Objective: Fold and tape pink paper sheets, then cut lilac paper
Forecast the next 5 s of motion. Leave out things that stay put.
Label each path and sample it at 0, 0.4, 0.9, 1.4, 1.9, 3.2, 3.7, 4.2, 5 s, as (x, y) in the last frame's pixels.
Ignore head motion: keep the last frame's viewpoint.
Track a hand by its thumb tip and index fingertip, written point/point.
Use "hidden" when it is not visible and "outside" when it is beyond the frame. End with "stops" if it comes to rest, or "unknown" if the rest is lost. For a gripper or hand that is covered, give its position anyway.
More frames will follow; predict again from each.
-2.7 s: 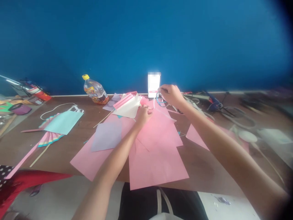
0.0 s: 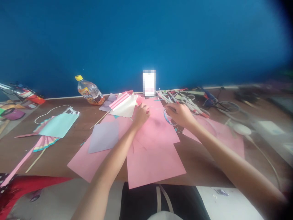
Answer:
roll of double-sided tape: (170, 117) (170, 118) (170, 119) (171, 119) (173, 121) (179, 122) (181, 119) (181, 119) (186, 123)
left hand: (147, 111)/(150, 109) (147, 111)/(150, 109) (148, 111)/(151, 108) (148, 111)/(151, 108) (148, 111)/(152, 109) (150, 112)/(154, 112) (150, 112)/(153, 111) (152, 114)/(154, 109) (156, 115)/(157, 111)
right hand: (169, 109)/(165, 111) (169, 110)/(165, 112) (168, 111)/(165, 112) (170, 112)/(166, 114) (170, 112)/(167, 115) (171, 114)/(168, 117) (172, 110)/(170, 114) (172, 110)/(170, 114) (175, 117)/(170, 118)

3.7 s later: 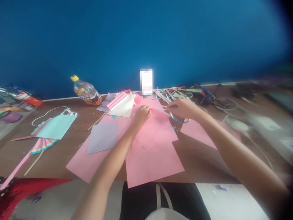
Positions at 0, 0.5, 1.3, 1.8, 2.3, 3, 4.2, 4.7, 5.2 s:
roll of double-sided tape: (179, 117) (179, 118) (184, 121) (185, 121) (182, 109) (172, 100) (172, 99) (181, 109) (187, 119)
left hand: (149, 111)/(151, 110) (150, 113)/(152, 108) (154, 114)/(156, 110) (154, 115)/(155, 109) (154, 117)/(155, 113) (154, 118)/(159, 113) (154, 119)/(158, 114) (153, 119)/(155, 113) (152, 118)/(153, 109)
right hand: (170, 109)/(168, 112) (170, 109)/(168, 112) (173, 115)/(168, 117) (173, 115)/(169, 117) (172, 102)/(170, 104) (164, 90)/(163, 92) (164, 89)/(163, 92) (174, 103)/(172, 106) (178, 112)/(173, 113)

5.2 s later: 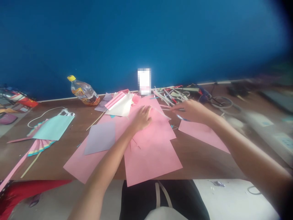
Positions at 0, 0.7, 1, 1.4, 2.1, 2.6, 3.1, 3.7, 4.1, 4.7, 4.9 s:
right hand: (175, 111)/(170, 112) (176, 117)/(172, 118) (176, 118)/(174, 123) (176, 119)/(174, 125) (177, 118)/(176, 124) (175, 120)/(172, 124) unknown

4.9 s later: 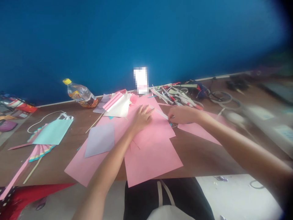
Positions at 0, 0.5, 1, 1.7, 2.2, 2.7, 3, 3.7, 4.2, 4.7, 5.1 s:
roll of double-sided tape: hidden hidden hidden hidden hidden hidden hidden hidden hidden (154, 81) (159, 65)
pink paper sheet: (149, 127) (149, 127) (150, 128) (149, 126) (150, 124) (154, 120) (150, 114) (148, 117) (147, 119) (165, 114) (165, 122)
left hand: (151, 116)/(155, 109) (153, 118)/(155, 109) (156, 118)/(159, 111) (159, 111)/(159, 103) (160, 95)/(158, 99) (156, 89)/(154, 94) (154, 85)/(150, 92) (153, 88)/(149, 94) (152, 89)/(147, 94) (146, 84)/(145, 89) (146, 86)/(142, 91)
right hand: (174, 121)/(175, 125) (175, 120)/(176, 125) (175, 118)/(170, 121) (171, 107)/(168, 110) (165, 94)/(163, 97) (162, 85)/(157, 88) (156, 83)/(156, 86) (156, 87)/(151, 85) (154, 88)/(151, 88) (151, 83)/(147, 84) (157, 74)/(154, 78)

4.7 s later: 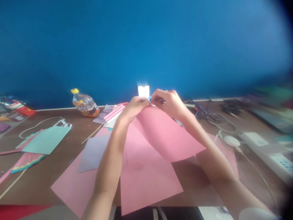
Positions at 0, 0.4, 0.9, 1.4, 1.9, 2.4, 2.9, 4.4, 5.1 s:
roll of double-sided tape: (158, 101) (164, 89) (161, 100) hidden hidden hidden hidden hidden hidden
pink paper sheet: (167, 133) (167, 142) (150, 141) (148, 141) (147, 143) (153, 140) (150, 139) (151, 140) (148, 149)
left hand: (151, 103)/(149, 107) (151, 105)/(147, 110) (155, 107)/(154, 109) (150, 107)/(150, 111) (151, 109)/(149, 112) (152, 103)/(148, 108) (151, 104)/(148, 108) (154, 110)/(153, 112) (157, 112)/(154, 115)
right hand: (156, 103)/(152, 103) (161, 96)/(159, 99) (160, 97)/(158, 99) (158, 107)/(155, 109) (160, 108)/(156, 110) (155, 107)/(154, 108) (167, 98)/(165, 99) (153, 112)/(162, 114) (163, 109)/(161, 112)

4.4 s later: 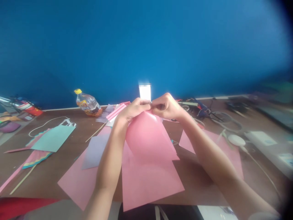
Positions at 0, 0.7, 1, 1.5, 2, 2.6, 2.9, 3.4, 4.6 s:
pink paper sheet: (150, 138) (147, 147) (147, 142) (153, 140) (147, 145) (148, 148) (151, 141) (148, 140) (141, 141)
left hand: (153, 108)/(153, 111) (157, 111)/(154, 114) (157, 110)/(155, 112) (155, 109)/(152, 114) (152, 111)/(152, 112) (153, 110)/(150, 113) (154, 108)/(151, 111) (149, 108)/(148, 111) (149, 125)/(148, 127)
right hand: (153, 110)/(162, 112) (162, 107)/(161, 110) (159, 111)/(161, 114) (159, 110)/(164, 112) (156, 112)/(161, 113) (154, 110)/(160, 113) (156, 108)/(165, 111) (163, 103)/(161, 106) (162, 104)/(166, 107)

